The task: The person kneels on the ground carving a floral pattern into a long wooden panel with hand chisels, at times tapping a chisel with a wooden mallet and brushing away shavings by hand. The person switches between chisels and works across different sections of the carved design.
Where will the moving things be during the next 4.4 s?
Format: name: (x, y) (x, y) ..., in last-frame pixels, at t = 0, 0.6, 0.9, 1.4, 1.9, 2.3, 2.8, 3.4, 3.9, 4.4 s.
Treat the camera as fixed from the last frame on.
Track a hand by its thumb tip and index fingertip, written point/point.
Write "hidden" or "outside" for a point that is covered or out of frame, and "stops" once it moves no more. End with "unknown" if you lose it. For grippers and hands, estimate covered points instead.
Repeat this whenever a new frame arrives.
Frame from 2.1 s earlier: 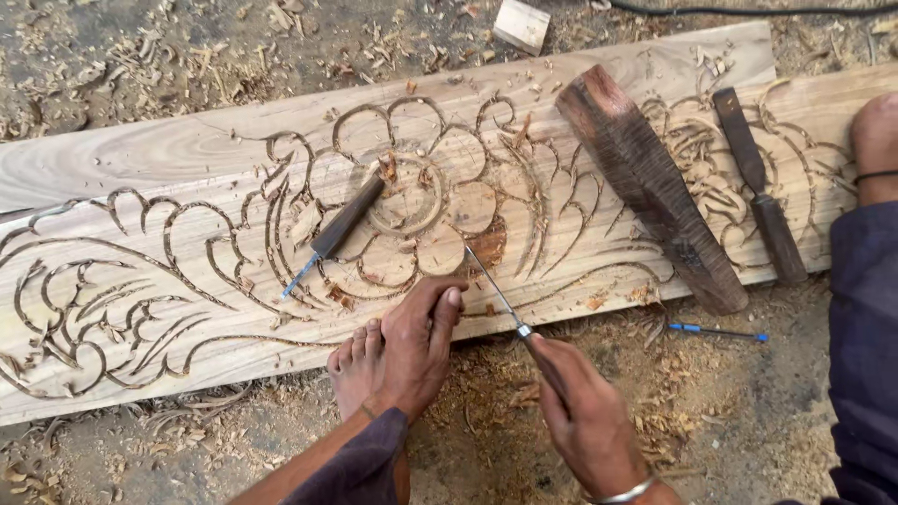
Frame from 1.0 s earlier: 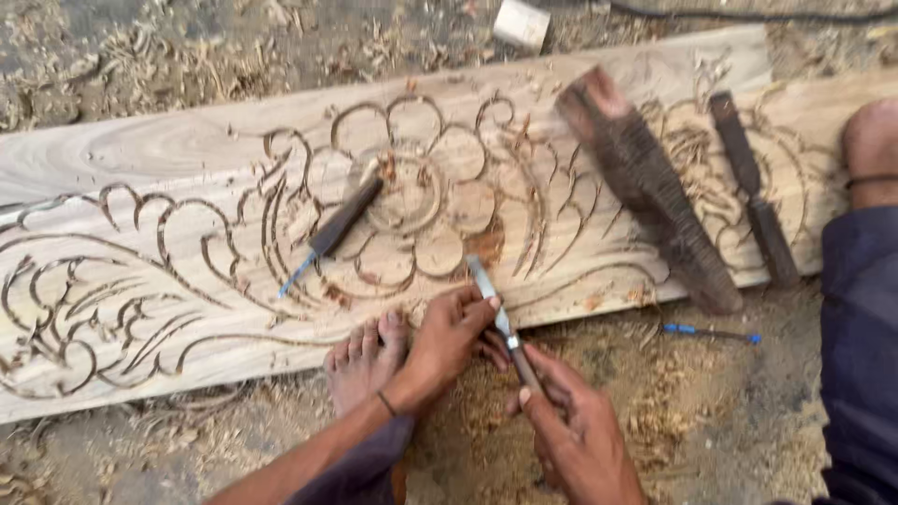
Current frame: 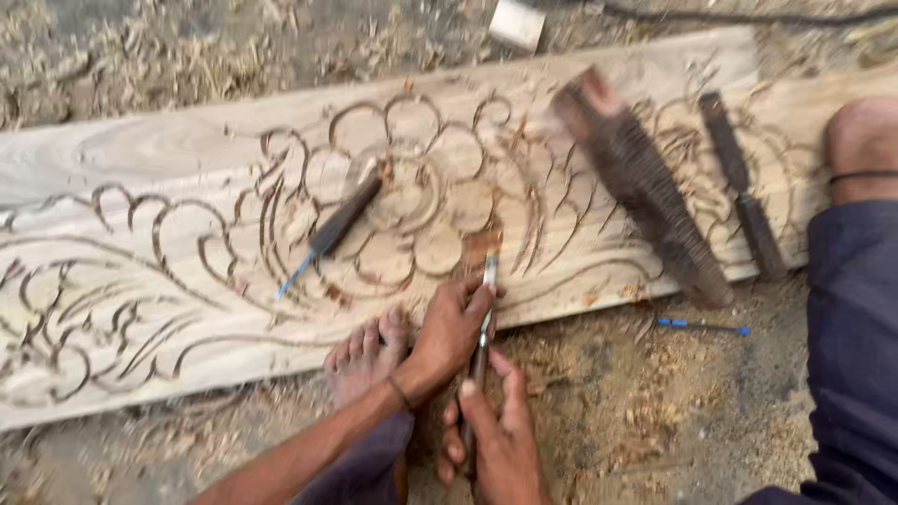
long chisel with brown wooden handle and shiny blade: (483, 345) (493, 338) (508, 320) (523, 319) (537, 312) (556, 287) (610, 263) (515, 341) (531, 349) (584, 333)
left hand: (489, 284)/(497, 293) (495, 277)/(505, 291) (501, 262)/(512, 277) (510, 261)/(525, 278) (513, 256)/(521, 273) (514, 238)/(528, 264) (508, 309)/(515, 295) (451, 290)/(455, 284) (445, 261)/(447, 253) (473, 286)/(485, 247)
right hand: (469, 374)/(483, 346) (482, 373)/(494, 346) (503, 372)/(514, 337) (527, 359)/(535, 328) (548, 352)/(548, 312) (583, 322)/(569, 293) (620, 307)/(614, 265) (530, 378)/(526, 329) (558, 377)/(552, 334) (589, 358)/(593, 335)

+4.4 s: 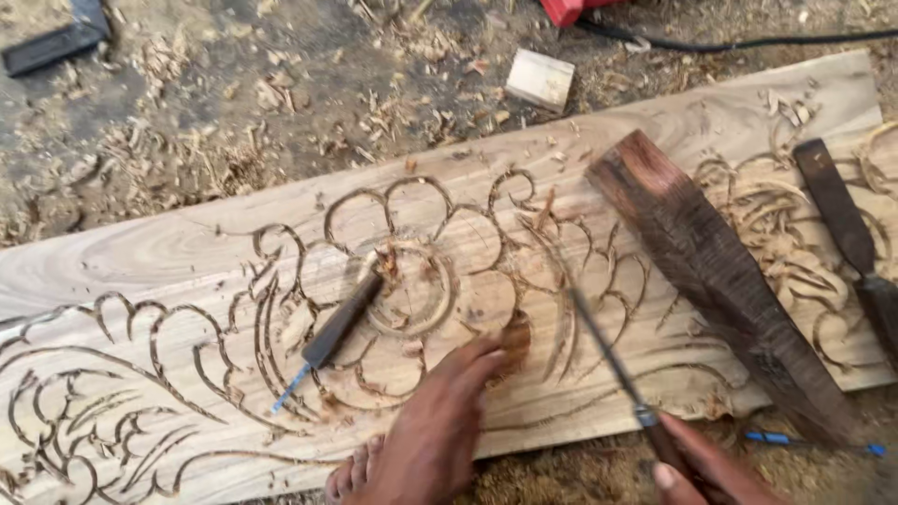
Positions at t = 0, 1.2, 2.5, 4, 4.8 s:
long chisel with brown wooden handle and shiny blade: (645, 417) (568, 258) (593, 284) (560, 275) (585, 258)
left hand: (491, 406)/(505, 356) (555, 300)/(561, 282) (553, 311)/(579, 294) (551, 316)/(557, 308) (502, 301)/(512, 294)
right hand: (653, 454)/(657, 417) (596, 150)/(592, 118) (659, 180)/(658, 152) (567, 164)/(582, 136) (671, 155)/(674, 132)

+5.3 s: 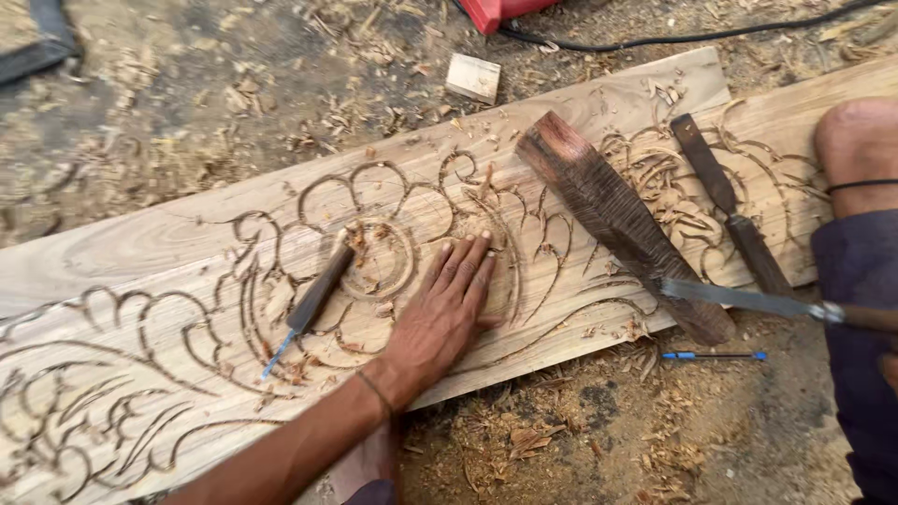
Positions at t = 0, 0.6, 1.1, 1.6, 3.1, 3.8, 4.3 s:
long chisel with brown wooden handle and shiny blade: (828, 313) (809, 324) (807, 307) (888, 301) hidden (687, 160) (649, 188)
dark wooden club mallet: (622, 224) (622, 224) (622, 224) (622, 224) (622, 224) (622, 224) (652, 199)
left hand: (502, 315)/(488, 246) (459, 350)/(460, 305) (482, 341)/(479, 300) (566, 395)/(574, 372) outside (524, 267)/(521, 225) (574, 385)/(590, 327)
right hand: (879, 309)/(866, 296) outside/(895, 354) outside outside unknown

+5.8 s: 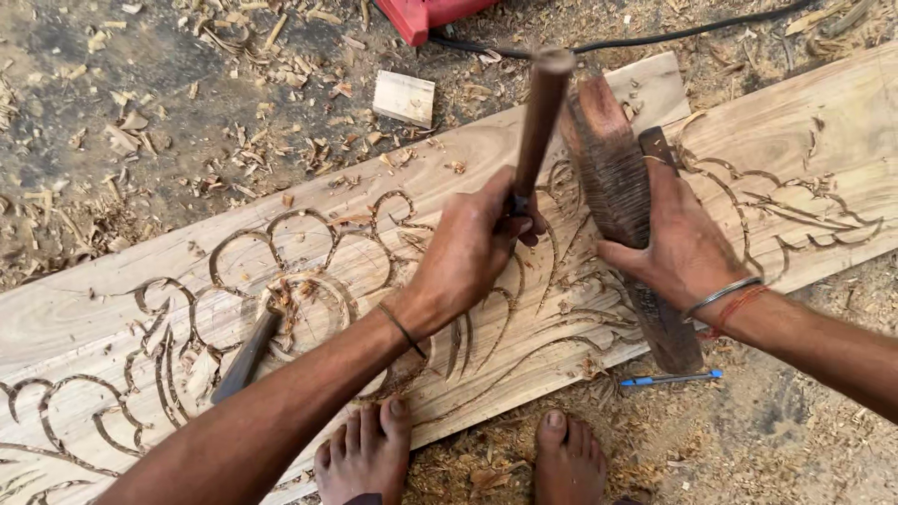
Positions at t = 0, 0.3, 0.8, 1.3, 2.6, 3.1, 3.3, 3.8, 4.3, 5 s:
long chisel with brown wooden handle and shiny blade: (522, 191) (515, 171) (518, 169) (514, 177) (513, 193) (513, 183) (513, 180) (515, 172) (524, 178) (533, 191)
dark wooden club mallet: (629, 222) (797, 65) (756, 24) outside (787, 37) (757, 19) (745, 12) (708, 8) (714, 22) (729, 45)
left hand: (519, 217)/(524, 204) (515, 203)/(526, 193) (508, 198)/(522, 194) (511, 209)/(522, 203) (521, 229)/(533, 223) (514, 210)/(521, 204) (516, 209)/(523, 205) (517, 206)/(521, 198) (523, 211)/(527, 200) (522, 226)/(536, 219)
right hand: (617, 254)/(655, 183) (601, 302)/(620, 287) (552, 411)/(565, 408) (553, 412)/(561, 411) (665, 167)/(678, 136) (709, 71)/(714, 34) (726, 58)/(727, 23) (719, 64)/(720, 11) (719, 78)/(718, 10) (717, 112)/(714, 28)

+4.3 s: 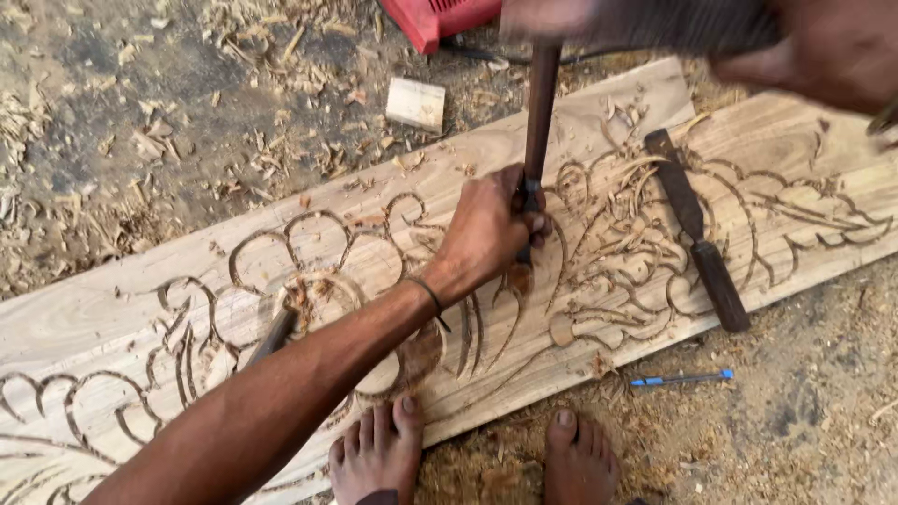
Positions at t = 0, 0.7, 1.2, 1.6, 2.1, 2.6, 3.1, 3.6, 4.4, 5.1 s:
long chisel with brown wooden handle and shiny blade: (532, 180) (541, 192) (546, 209) (543, 178) (568, 185) (550, 178) (526, 184) (508, 193) (517, 189) (520, 186)
dark wooden club mallet: (716, 25) (731, 47) (733, 67) (816, 51) (858, 63) (837, 72) (758, 20) (654, 33) (750, 28) (738, 43)
left hand: (531, 211)/(535, 201) (530, 226)/(545, 219) (542, 236)/(545, 231) (537, 206)/(542, 204) (552, 203)/(555, 214) (539, 208)/(540, 207) (525, 214)/(527, 208) (513, 224)/(518, 217) (522, 213)/(527, 210) (520, 213)/(531, 203)
right hand: (722, 78)/(719, 14) (720, 112)/(715, 31) (724, 114)/(705, 12) (744, 90)/(788, 37) (747, 112)/(755, 29) (563, 412)/(573, 413) (557, 414)/(568, 409) (559, 415)/(570, 416) (557, 421)/(567, 426) (557, 425)/(567, 423)

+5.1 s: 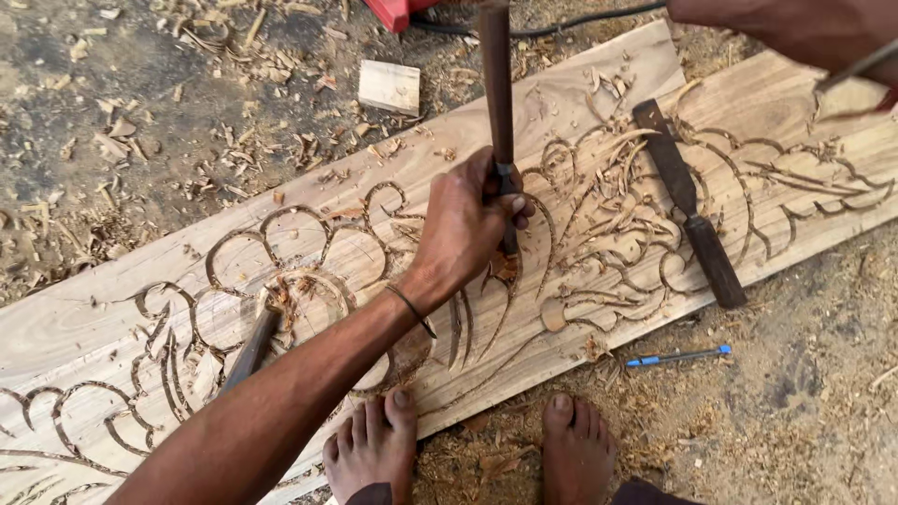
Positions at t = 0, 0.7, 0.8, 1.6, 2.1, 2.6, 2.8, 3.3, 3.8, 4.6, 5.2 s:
long chisel with brown wooden handle and shiny blade: (504, 166) (530, 170) (534, 172) (550, 186) (556, 203) (521, 158) (527, 162) (527, 172) (530, 177) (534, 209) (513, 168)
dark wooden club mallet: outside (720, 16) (718, 18) (784, 32) (809, 45) (768, 41) (792, 31) (747, 27) (745, 20) (718, 24) (737, 21)
left hand: (506, 194)/(516, 183) (533, 205)/(529, 200) (530, 205)/(531, 201) (536, 217)/(543, 214) (544, 234)/(557, 230) (523, 189)/(529, 179) (521, 196)/(526, 190) (524, 207)/(528, 196) (522, 212)/(525, 209) (526, 225)/(538, 224) (514, 195)/(522, 192)

